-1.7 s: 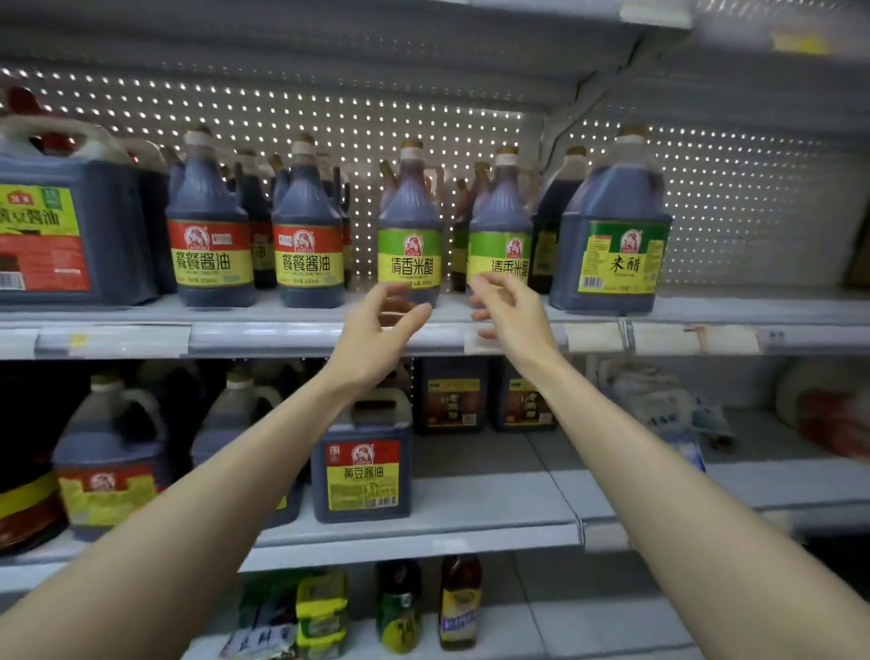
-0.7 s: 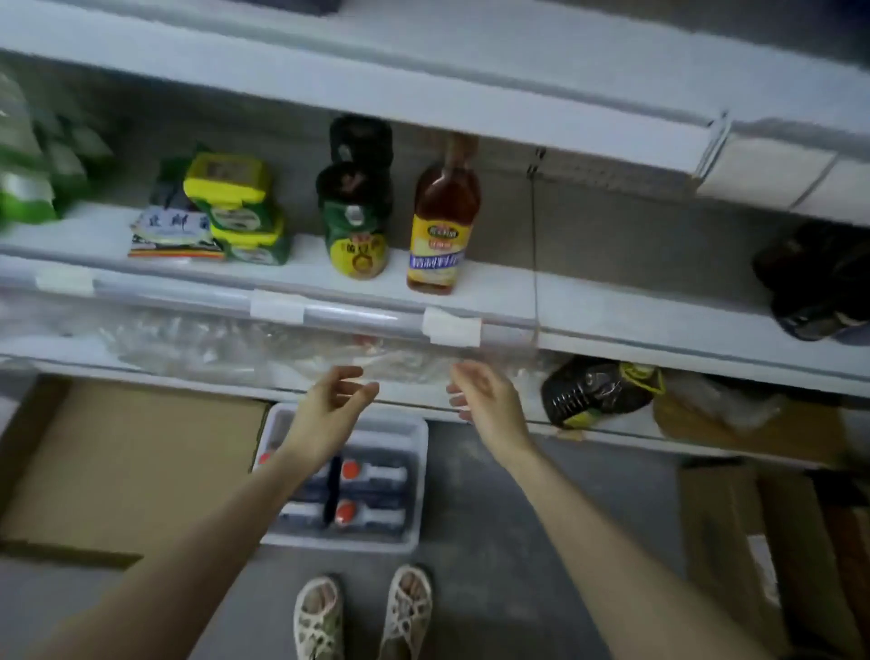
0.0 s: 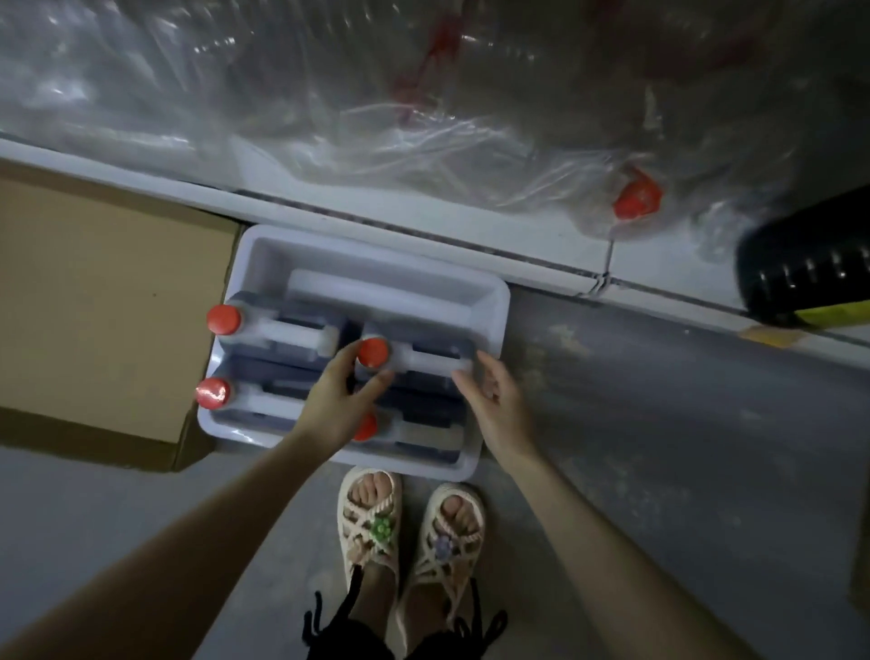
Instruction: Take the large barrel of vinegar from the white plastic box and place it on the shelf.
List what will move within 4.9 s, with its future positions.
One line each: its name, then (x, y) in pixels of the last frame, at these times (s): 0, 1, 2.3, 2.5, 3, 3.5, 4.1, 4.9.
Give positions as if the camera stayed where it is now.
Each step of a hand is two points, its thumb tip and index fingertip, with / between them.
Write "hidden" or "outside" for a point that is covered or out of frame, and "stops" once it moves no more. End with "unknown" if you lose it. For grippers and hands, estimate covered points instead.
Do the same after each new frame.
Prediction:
red-capped dark vinegar jug: (416, 363) (424, 327) hidden hidden hidden hidden hidden hidden
left hand: (390, 369)/(380, 337) (410, 262)/(405, 266) unknown
right hand: (456, 370)/(471, 348) (458, 280)/(464, 275) unknown

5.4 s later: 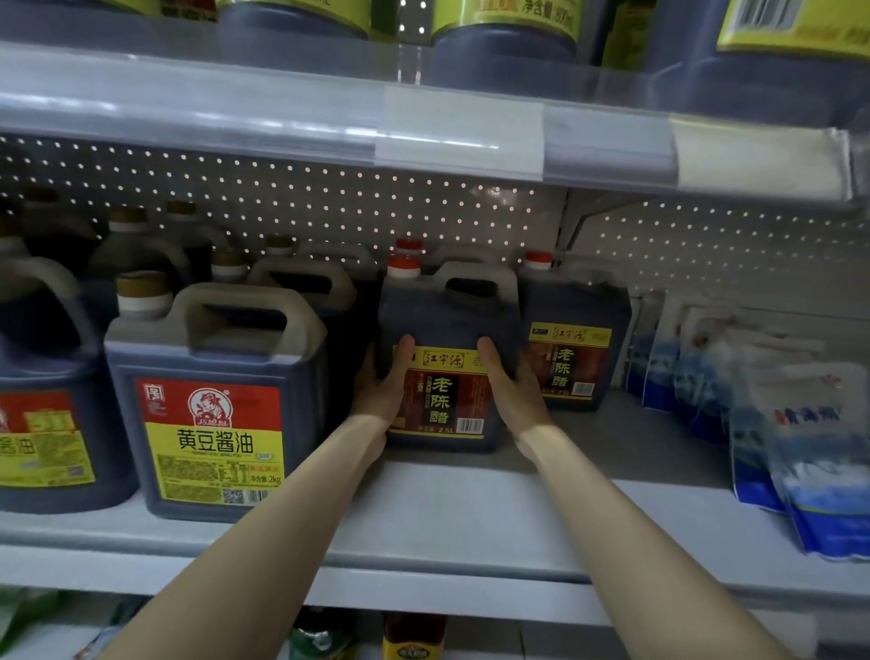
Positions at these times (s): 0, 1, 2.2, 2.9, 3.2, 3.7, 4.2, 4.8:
left hand: (405, 333)/(384, 333) (405, 401)/(388, 389) outside outside outside outside outside outside
right hand: (479, 338)/(495, 330) (492, 394)/(514, 385) outside outside outside outside outside outside

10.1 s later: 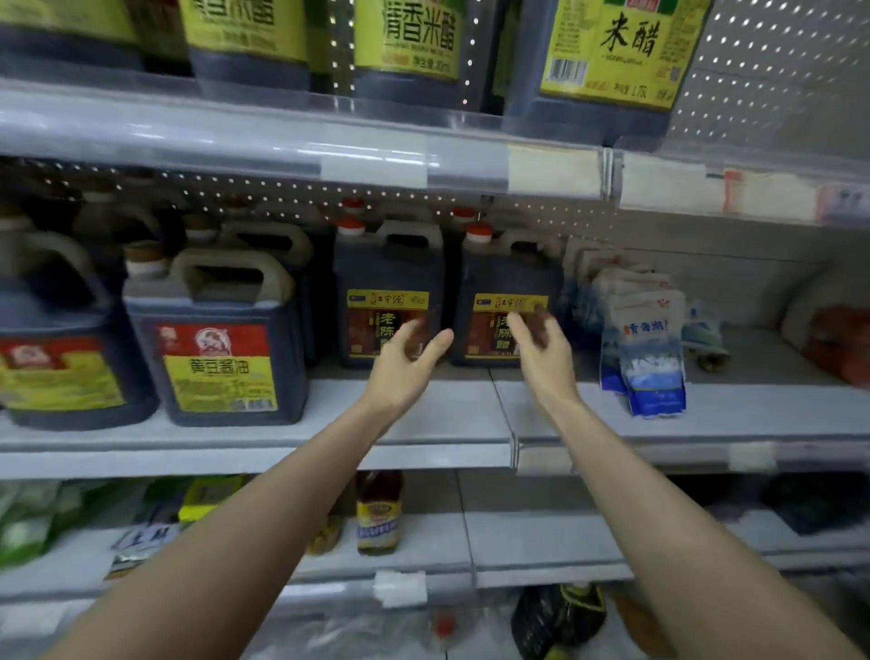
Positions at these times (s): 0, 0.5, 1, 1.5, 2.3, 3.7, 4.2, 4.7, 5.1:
red-capped dark vinegar jug: hidden outside outside outside outside outside (174, 657) (313, 447) (386, 367)
left hand: (449, 329)/(426, 316) (195, 528)/(202, 510) outside outside outside outside (123, 533)/(137, 519) (275, 318)/(264, 325) (358, 272)/(335, 294)
right hand: (511, 314)/(518, 308) (294, 495)/(314, 485) outside outside outside outside (226, 534)/(252, 542) (341, 320)/(364, 347) (412, 264)/(429, 296)

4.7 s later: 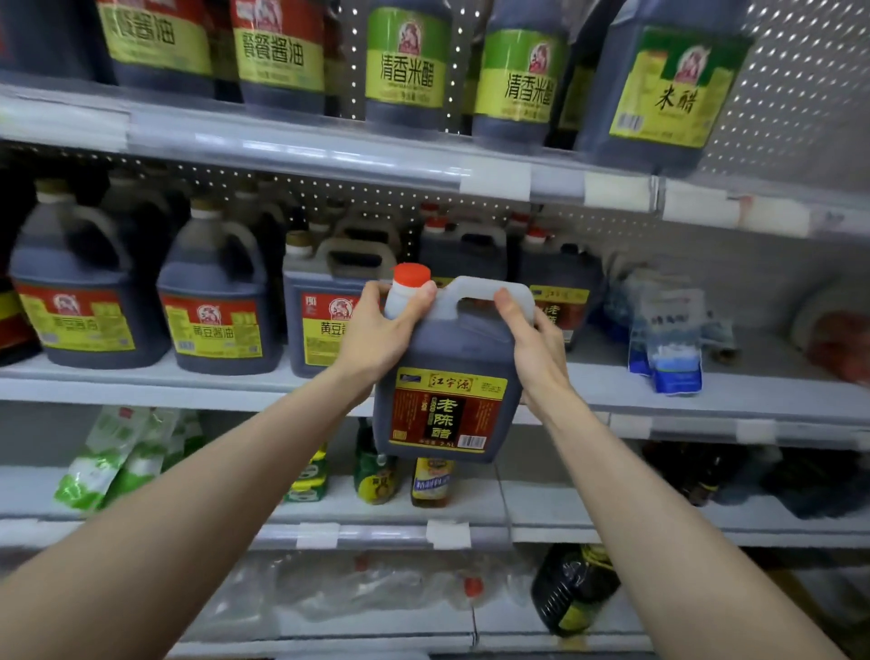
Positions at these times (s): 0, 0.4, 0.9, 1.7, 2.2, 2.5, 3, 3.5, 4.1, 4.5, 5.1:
red-capped dark vinegar jug: (450, 373) (480, 329) (475, 319) (471, 319) (467, 316) stops
left hand: (431, 284)/(408, 292) (467, 259)/(438, 276) (462, 253)/(434, 260) (456, 335)/(432, 317) (444, 330)/(431, 315) (444, 329)/(431, 315) (443, 330)/(430, 315) (442, 344)/(428, 324) (345, 491)/(338, 483) outside outside
right hand: (487, 284)/(484, 308) (507, 254)/(507, 281) (505, 260)/(520, 269) (491, 337)/(492, 326) (484, 333)/(489, 323) (485, 332)/(490, 322) (484, 332)/(489, 323) (481, 343)/(495, 329) (400, 494)/(416, 479) outside/(356, 642) outside

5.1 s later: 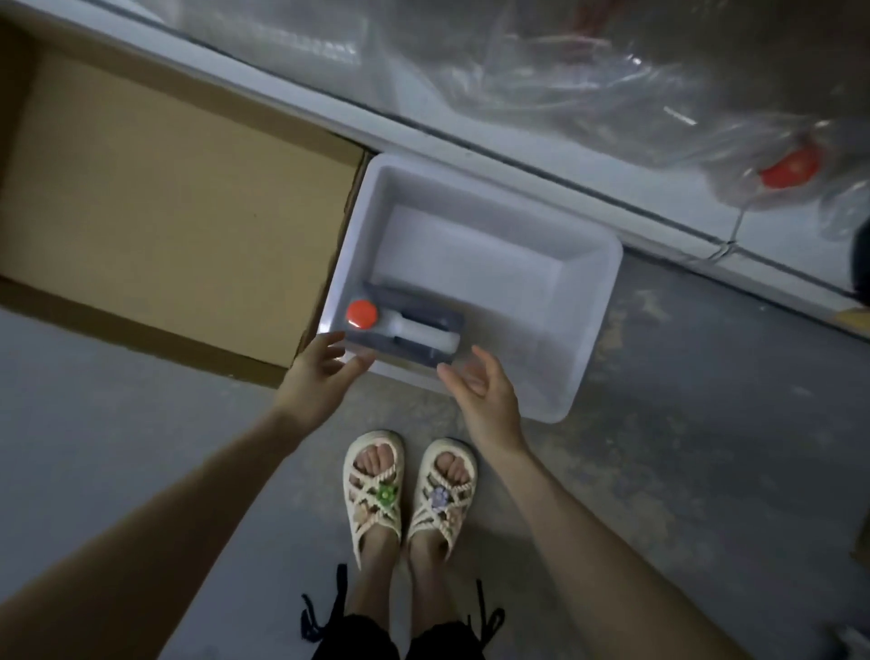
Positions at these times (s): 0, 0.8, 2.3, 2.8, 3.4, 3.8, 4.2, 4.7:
red-capped dark vinegar jug: (408, 328) (409, 310) hidden hidden hidden hidden hidden hidden
left hand: (372, 353)/(351, 332) (391, 290)/(360, 248) unknown
right hand: (437, 367)/(465, 344) (439, 303)/(485, 283) unknown

